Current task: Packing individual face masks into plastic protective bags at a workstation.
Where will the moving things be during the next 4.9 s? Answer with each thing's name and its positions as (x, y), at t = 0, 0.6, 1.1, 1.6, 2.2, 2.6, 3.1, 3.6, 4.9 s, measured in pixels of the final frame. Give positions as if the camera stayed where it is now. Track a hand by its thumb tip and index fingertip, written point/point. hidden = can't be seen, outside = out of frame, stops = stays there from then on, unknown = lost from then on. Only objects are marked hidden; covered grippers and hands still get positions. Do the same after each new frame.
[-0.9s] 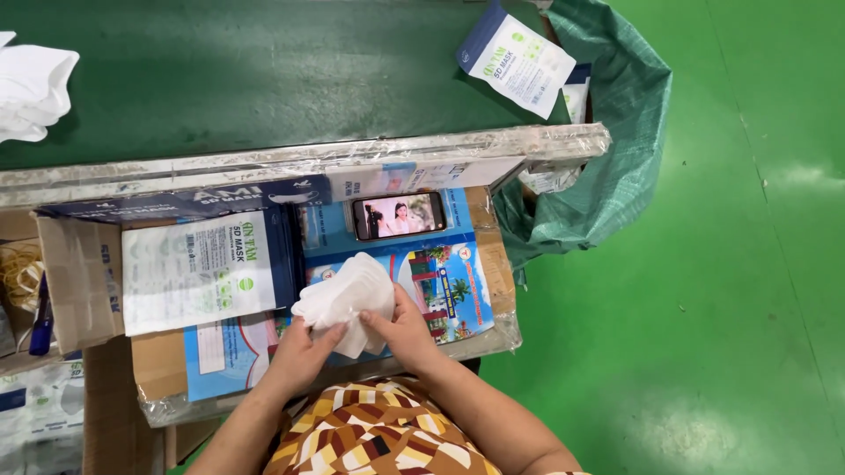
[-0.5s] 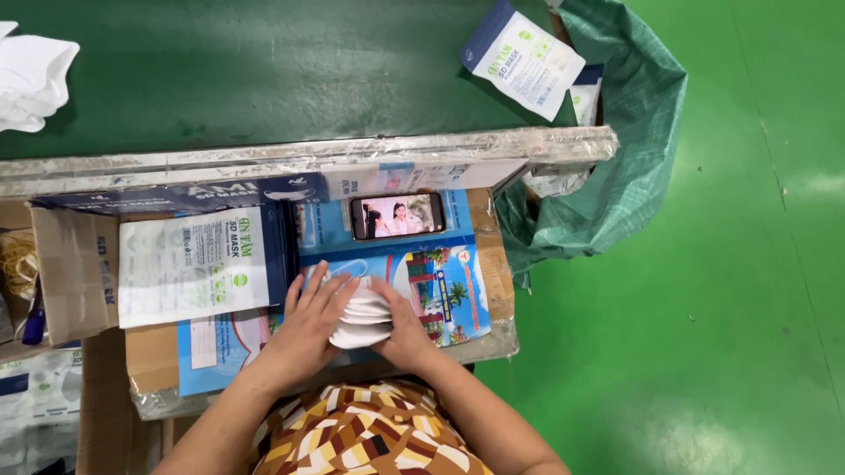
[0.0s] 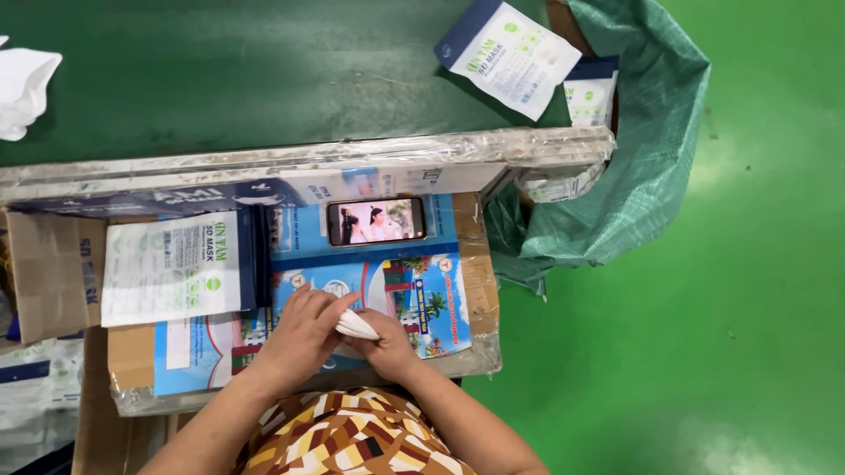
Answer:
stack of white face masks: (354, 326) (335, 339) (315, 323) (439, 385) (326, 328) (280, 305) (322, 293) hidden hidden
white and navy mask bag: (180, 268) (180, 268) (180, 268) (180, 268) (210, 275) (219, 259) (246, 282) (255, 347) (493, 69)
stack of white face masks: (21, 90) (21, 90) (21, 90) (21, 90) (21, 90) (21, 90) (21, 90) (21, 90) (144, 82)
left hand: (340, 337)/(356, 294) (314, 346)/(329, 312) (293, 331)/(296, 295) (245, 266)/(245, 244) (240, 262)/(236, 266) (268, 312)/(258, 305) (274, 300)/(271, 289) (271, 305)/(274, 302) (193, 128)/(128, 59)
right hand: (345, 339)/(341, 326) (331, 347)/(326, 332) (334, 335)/(325, 316) (373, 323)/(365, 322) (347, 330)/(325, 310) (292, 312)/(302, 278) (311, 322)/(307, 316) (315, 348)/(306, 340) (374, 274)/(368, 262)

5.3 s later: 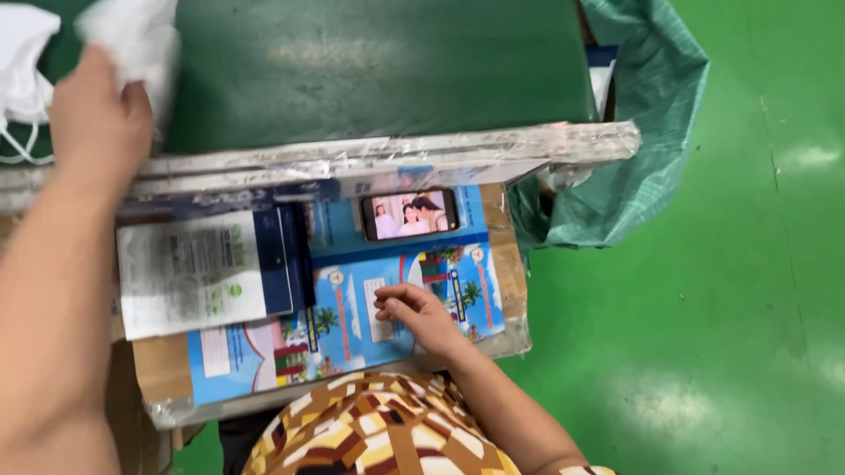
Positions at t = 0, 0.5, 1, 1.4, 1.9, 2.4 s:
stack of white face masks: (135, 53) (357, 290) (365, 303) (372, 299) (372, 289) (320, 316)
white and navy mask bag: (205, 270) (205, 270) (205, 270) (205, 270) (199, 272) (281, 258)
left hand: (147, 109)/(144, 57) (323, 310)/(298, 258) (352, 309)/(366, 260) (362, 325)/(383, 282) (275, 267)/(262, 245) (316, 296)/(304, 294)
right hand: (392, 301)/(381, 293) (372, 305)/(375, 273) (368, 328)/(374, 273) (373, 320)/(368, 305) (388, 303)/(384, 276) (347, 336)/(341, 290)

